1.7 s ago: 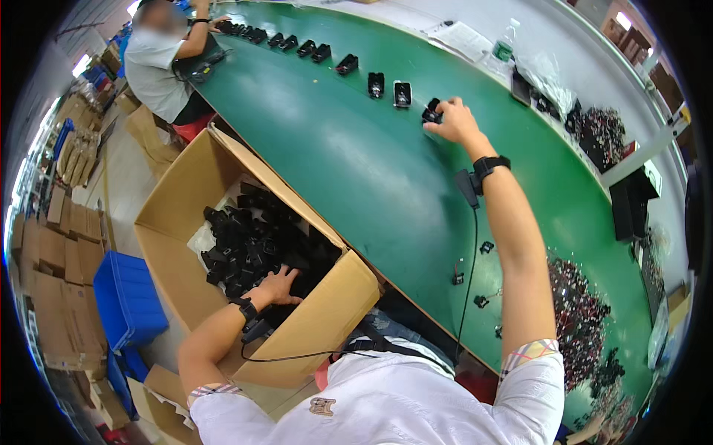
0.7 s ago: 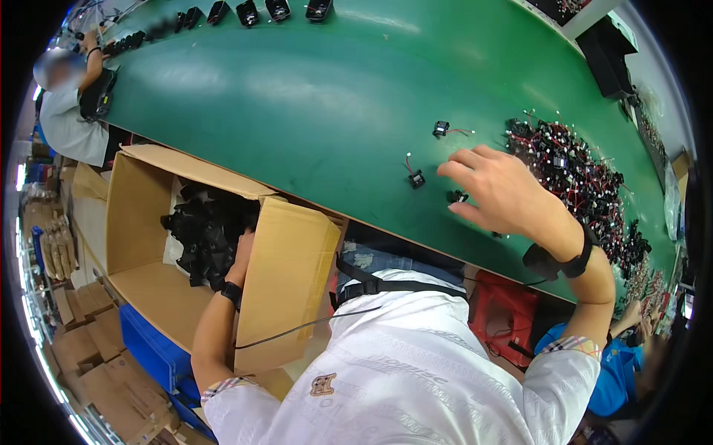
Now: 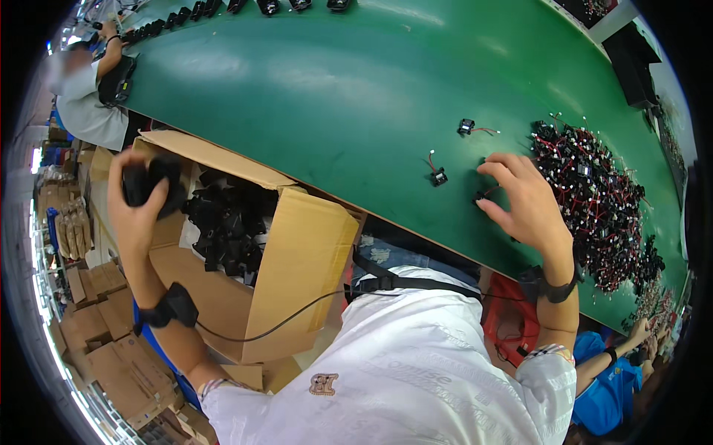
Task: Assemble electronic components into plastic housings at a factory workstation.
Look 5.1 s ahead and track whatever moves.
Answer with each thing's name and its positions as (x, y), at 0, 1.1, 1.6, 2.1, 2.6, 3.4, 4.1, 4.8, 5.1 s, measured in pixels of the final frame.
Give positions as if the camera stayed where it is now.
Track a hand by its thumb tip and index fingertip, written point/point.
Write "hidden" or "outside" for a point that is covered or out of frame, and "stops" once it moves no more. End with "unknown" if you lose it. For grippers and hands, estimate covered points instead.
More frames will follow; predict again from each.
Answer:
black plastic housing: hidden (448, 116) (449, 131) (452, 141) (469, 130) (484, 143) (468, 162) outside (372, 0)
small wired electronic component: (481, 197) (481, 114) (476, 135) (473, 139) (478, 133) (475, 136) hidden hidden hidden
left hand: (167, 185)/(153, 157) (439, 134)/(435, 93) (447, 155)/(457, 114) (445, 162)/(451, 123) (446, 158)/(470, 106) (457, 166)/(473, 112) (472, 152)/(481, 109) (437, 96)/(420, 56) (390, 201)/(409, 143)
right hand: (488, 202)/(488, 172) (490, 112)/(484, 104) (479, 144)/(473, 123) (484, 144)/(481, 132) (486, 138)/(492, 132) (473, 143)/(481, 143) (465, 216)/(461, 176) (393, 21)/(402, 2) (366, 25)/(378, 6)

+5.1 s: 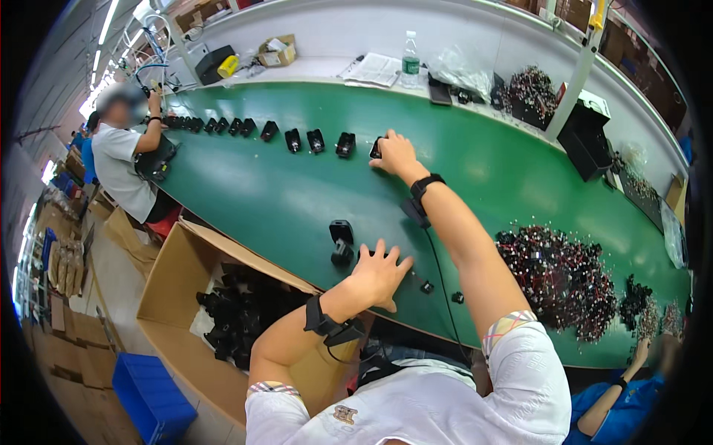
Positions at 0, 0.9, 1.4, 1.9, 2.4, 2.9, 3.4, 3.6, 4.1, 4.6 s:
black plastic housing: (378, 148) (362, 146) stops
black plastic housing: hidden (402, 244) (419, 256) (428, 250) (440, 262) (439, 264) (437, 267) (435, 255) (441, 252) (443, 252)
small wired electronic component: (427, 287) (429, 278) (443, 257) (447, 253) (448, 251) (444, 254) (440, 255) (438, 255) hidden hidden
left hand: (391, 305)/(404, 260) (410, 279)/(409, 242) (415, 276)/(432, 239) (417, 268)/(443, 232) (424, 279)/(450, 231) (421, 278)/(450, 236) (424, 277)/(455, 246) (426, 271)/(446, 236) (437, 249)/(440, 225) (436, 235)/(441, 230)
right hand: (372, 168)/(381, 151) (423, 288)/(436, 276) (449, 263)/(449, 256) (454, 259)/(456, 252) (454, 259)/(459, 256) (450, 262)/(456, 257) (444, 263)/(454, 233) (444, 260)/(450, 233) (444, 278)/(443, 257) (458, 267)/(430, 258)

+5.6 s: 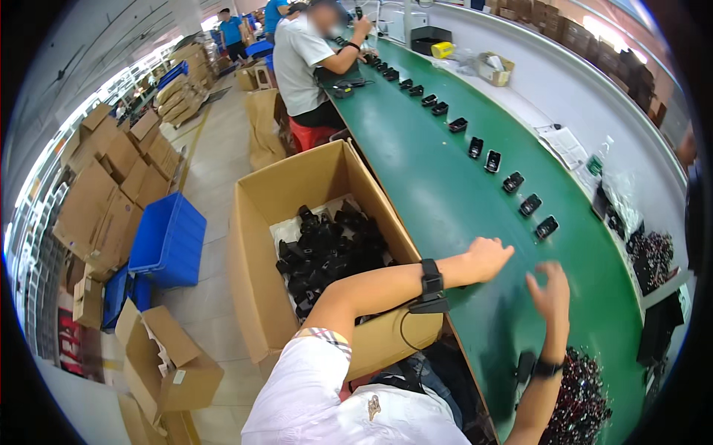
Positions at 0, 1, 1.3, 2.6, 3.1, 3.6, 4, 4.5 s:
black plastic housing: hidden (543, 328) (547, 332) (553, 326) (554, 327) (557, 326) (559, 331) (557, 336)
left hand: (493, 269)/(503, 253) (550, 318)/(544, 317) (551, 330)/(549, 330) (550, 320)/(550, 319) (552, 318)/(550, 321) (551, 322)/(553, 319) (536, 343)/(554, 323) (532, 345)/(552, 329)
right hand: (535, 281)/(545, 271) (542, 340)/(543, 331) (541, 344)/(547, 339) (544, 342)/(555, 331) (552, 341)/(555, 337) (553, 342)/(556, 339) (554, 343)/(548, 344) (552, 342)/(548, 343)

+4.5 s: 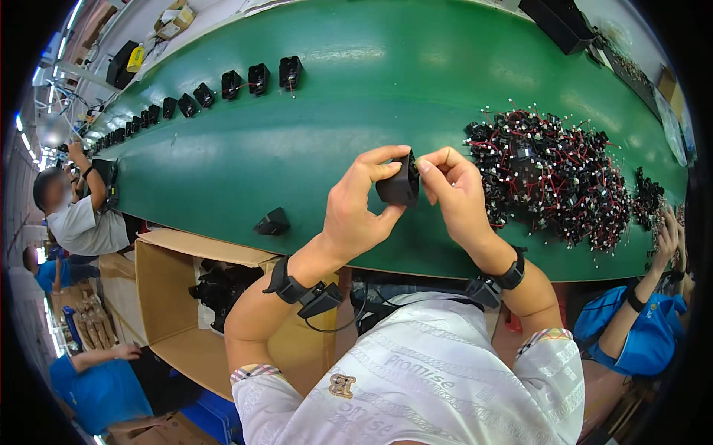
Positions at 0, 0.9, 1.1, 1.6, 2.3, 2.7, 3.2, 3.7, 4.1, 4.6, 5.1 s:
black plastic housing: (398, 179) (389, 169) (386, 181) (366, 202) (329, 78) (301, 82) stops
black plastic housing: (272, 222) (272, 222) (272, 222) (272, 222) (284, 221) (335, 182) (384, 145) (348, 139) (357, 150) (382, 159) (395, 172)
small wired electronic component: hidden hidden hidden hidden hidden hidden (465, 207) (407, 174) (412, 173) stops
left hand: (402, 195)/(393, 168) (394, 165)/(388, 139) (397, 162)/(390, 161) (391, 151)/(375, 169) (298, 231)/(294, 208) (354, 189)/(349, 163) (390, 178)/(401, 151) (355, 159)/(355, 112) (360, 170)/(363, 121) (382, 184)/(380, 130) (400, 201)/(398, 134)
right hand: (421, 165)/(420, 169) (404, 204)/(405, 175) (407, 208)/(403, 181) (445, 168)/(408, 160) (339, 87)/(343, 68) (458, 175)/(441, 146) (467, 218)/(459, 201) (406, 182)/(407, 164) (417, 181)/(415, 164) (424, 173)/(427, 154) (421, 175)/(423, 157)

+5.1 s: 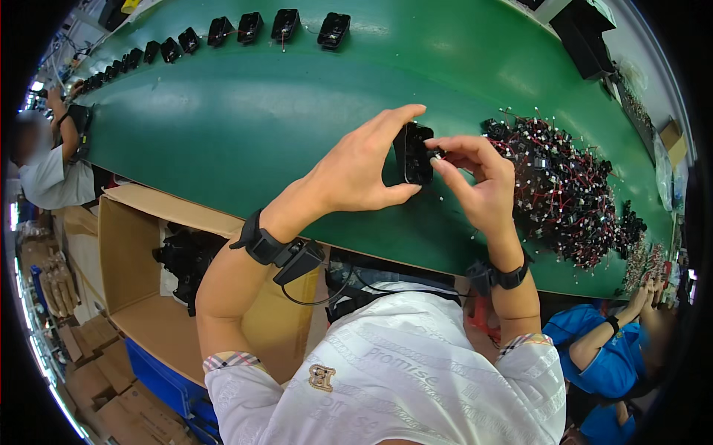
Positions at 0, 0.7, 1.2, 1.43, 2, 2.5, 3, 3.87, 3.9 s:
black plastic housing: (414, 154) (413, 153) (418, 162) (419, 163) (434, 182) (429, 172) (423, 181) (391, 75) (382, 52)
small wired electronic component: (433, 154) (422, 169) (422, 171) hidden hidden hidden hidden hidden hidden
left hand: (410, 185)/(423, 113) (413, 187)/(422, 114) (414, 195)/(429, 124) (417, 196)/(433, 123) (443, 212)/(429, 154) (434, 200)/(425, 151) (431, 199)/(426, 154) (394, 129)/(372, 76) (381, 119)/(357, 69)
right hand: (439, 161)/(444, 143) (430, 175)/(434, 166) (430, 180)/(435, 170) (430, 181)/(435, 171) (462, 197)/(428, 184) (463, 165)/(427, 171) (464, 170)/(421, 178) (406, 99)/(393, 91) (386, 73)/(383, 64)

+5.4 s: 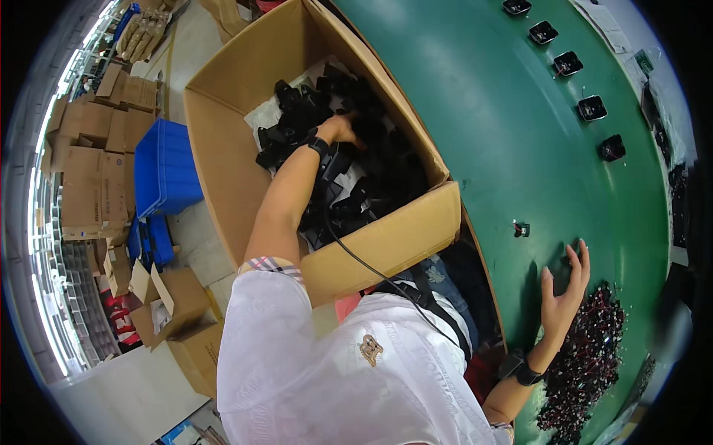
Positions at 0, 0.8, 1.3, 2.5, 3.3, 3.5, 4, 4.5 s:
black plastic housing: hidden hidden hidden (615, 207) (580, 255) (577, 257) (583, 248) (589, 267)
handful of black plastic housings: hidden hidden (349, 35) (521, 121) stops
small wired electronic component: (521, 229) (521, 229) (521, 229) (520, 224) (580, 266) (575, 271) (584, 261) hidden
left hand: (364, 147)/(359, 115) (355, 159)/(349, 129) (378, 83)/(367, 32) (623, 231)/(619, 195) (582, 255)/(582, 239) (580, 260)/(589, 239) (587, 257)/(592, 234) (590, 260)/(602, 243)
right hand: (549, 270)/(571, 247) (548, 268)/(564, 250) (547, 269)/(566, 252) (514, 231)/(518, 224) (572, 272)/(582, 273) (565, 275)/(575, 279) (559, 279)/(580, 272) (573, 290)/(580, 281)

